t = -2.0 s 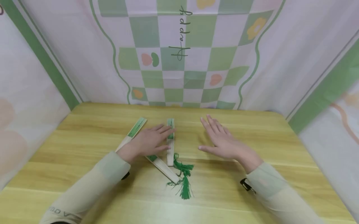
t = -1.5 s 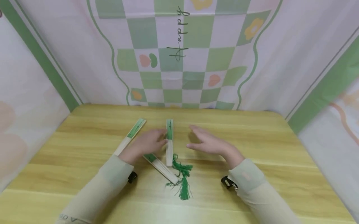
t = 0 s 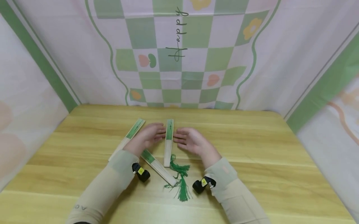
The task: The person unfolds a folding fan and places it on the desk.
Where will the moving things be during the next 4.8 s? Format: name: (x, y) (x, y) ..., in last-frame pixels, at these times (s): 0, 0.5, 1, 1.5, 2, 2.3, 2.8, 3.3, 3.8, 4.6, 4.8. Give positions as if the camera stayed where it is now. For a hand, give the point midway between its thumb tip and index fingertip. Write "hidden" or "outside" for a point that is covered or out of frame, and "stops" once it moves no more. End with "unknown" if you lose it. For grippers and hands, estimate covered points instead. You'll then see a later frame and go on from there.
green folding fan with tassel: (169, 142) (171, 143) (176, 142) (181, 139) (181, 139) (181, 139) (185, 135) (182, 137) (184, 135) (183, 132) (183, 131)
left hand: (171, 125) (173, 127) (182, 129) (186, 132) (185, 133) (186, 133) (188, 132) (187, 132) (188, 133) (186, 131) (185, 130)
right hand: (185, 131) (183, 133) (186, 133) (190, 130) (190, 130) (191, 130) (191, 128) (190, 129) (191, 128) (193, 128) (195, 127)

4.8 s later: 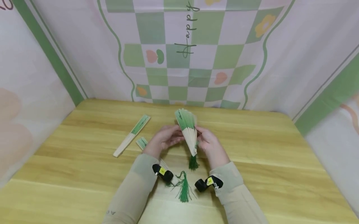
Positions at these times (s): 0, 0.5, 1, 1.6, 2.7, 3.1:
green folding fan with tassel: (189, 129) (188, 127) (188, 126) (188, 123) (189, 118) (192, 117)
left hand: (191, 128) (190, 128) (185, 126) (182, 123) (179, 119) (180, 119)
right hand: (201, 126) (203, 124) (207, 124) (211, 123) (218, 121) (223, 120)

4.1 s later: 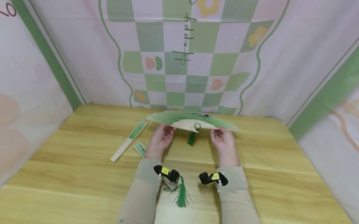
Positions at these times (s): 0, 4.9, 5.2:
green folding fan with tassel: (192, 121) (256, 137) (256, 137)
left hand: (177, 124) (189, 122) (170, 121)
right hand: (228, 126) (291, 134) (261, 125)

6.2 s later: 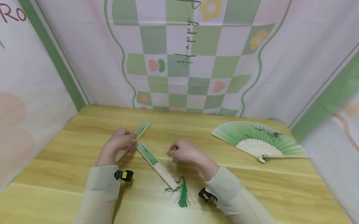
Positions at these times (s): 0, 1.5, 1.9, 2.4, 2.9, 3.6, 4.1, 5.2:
green folding fan with tassel: (157, 166) (168, 154) (170, 151) (175, 146) (174, 150) (177, 149) (177, 147) (179, 143)
left hand: (143, 137) (164, 133) (172, 132) (179, 132) (183, 133) (184, 133) (184, 133) (181, 131)
right hand: (175, 154) (171, 154) (179, 144) (186, 141) (188, 141) (190, 140) (191, 139) (198, 136)

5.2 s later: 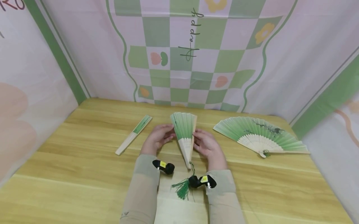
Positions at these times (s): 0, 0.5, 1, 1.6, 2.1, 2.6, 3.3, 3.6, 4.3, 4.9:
green folding fan with tassel: (185, 138) (187, 136) (190, 133) (191, 130) (191, 128) (191, 125) (191, 123) (192, 122) (194, 119) (197, 118)
left hand: (182, 126) (181, 126) (179, 124) (177, 123) (174, 121) stops
right hand: (200, 132) (204, 130) (212, 128) (217, 127) (219, 127) (222, 127) (224, 127) (225, 128) (230, 129) (235, 131)

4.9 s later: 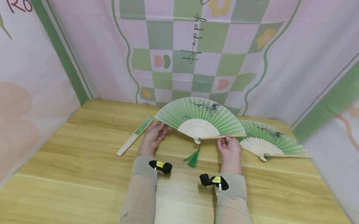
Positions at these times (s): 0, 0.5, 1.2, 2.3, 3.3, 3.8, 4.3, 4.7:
green folding fan with tassel: (199, 120) (201, 120) (201, 120) (197, 131) (190, 145) stops
left hand: (173, 122) (174, 124) (173, 125) (161, 137) (153, 147) (151, 148) (149, 148) (147, 139)
right hand: (236, 134) (239, 135) (241, 135) (248, 138) (243, 160) (245, 162) (247, 163) (246, 154)

